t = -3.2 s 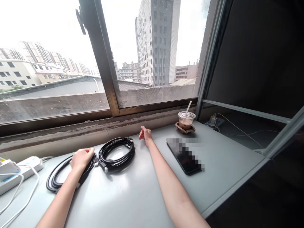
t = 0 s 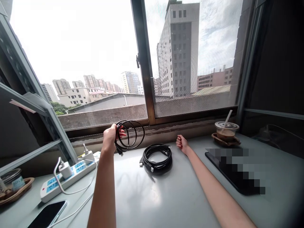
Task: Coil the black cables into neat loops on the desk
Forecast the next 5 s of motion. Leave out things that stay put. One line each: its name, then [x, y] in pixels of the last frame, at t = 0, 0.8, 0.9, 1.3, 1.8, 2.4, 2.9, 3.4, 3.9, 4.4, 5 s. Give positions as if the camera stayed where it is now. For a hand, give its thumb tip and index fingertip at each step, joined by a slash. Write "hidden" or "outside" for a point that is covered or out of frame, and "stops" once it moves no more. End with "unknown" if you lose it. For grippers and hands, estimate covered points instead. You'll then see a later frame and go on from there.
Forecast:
black coiled cable: [129, 135] [145, 128] [150, 131] [153, 131] [146, 125] [139, 122] [139, 115] [135, 116] [140, 124] [150, 125] [162, 129]
left hand: [117, 126]/[122, 128] [142, 122]/[144, 120] [147, 123]/[150, 122] [164, 132]/[164, 129] [142, 118]/[141, 117] [115, 107]/[122, 110] [102, 110]/[108, 112] [103, 110]/[114, 121] [126, 113]/[127, 138] [136, 116]/[136, 121] [159, 132]/[159, 136]
right hand: [177, 134]/[174, 134] [154, 115]/[150, 124] [154, 114]/[149, 121] [151, 122]/[154, 128] [162, 114]/[159, 118] [177, 104]/[170, 109] [192, 106]/[183, 106] [179, 118]/[171, 109] [160, 112]/[159, 119] [163, 113]/[160, 106] [153, 125]/[150, 116]

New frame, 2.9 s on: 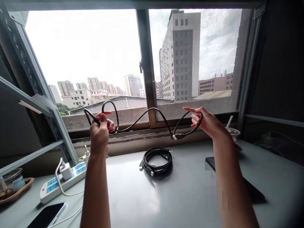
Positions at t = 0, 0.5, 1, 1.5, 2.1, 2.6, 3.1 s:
black coiled cable: [142, 118] [137, 120] [142, 127] [151, 129] [163, 133] [159, 128] [165, 136]
left hand: [106, 112]/[111, 114] [108, 113]/[117, 124] [129, 116]/[129, 141] [138, 120]/[138, 125] [160, 136]/[160, 139] [150, 125]/[148, 108] [152, 128]/[154, 116]
right hand: [192, 111]/[184, 110] [180, 122]/[172, 113] [161, 116]/[160, 122] [165, 117]/[162, 110] [154, 129]/[151, 120] [158, 130]/[149, 124] [164, 136]/[153, 127]

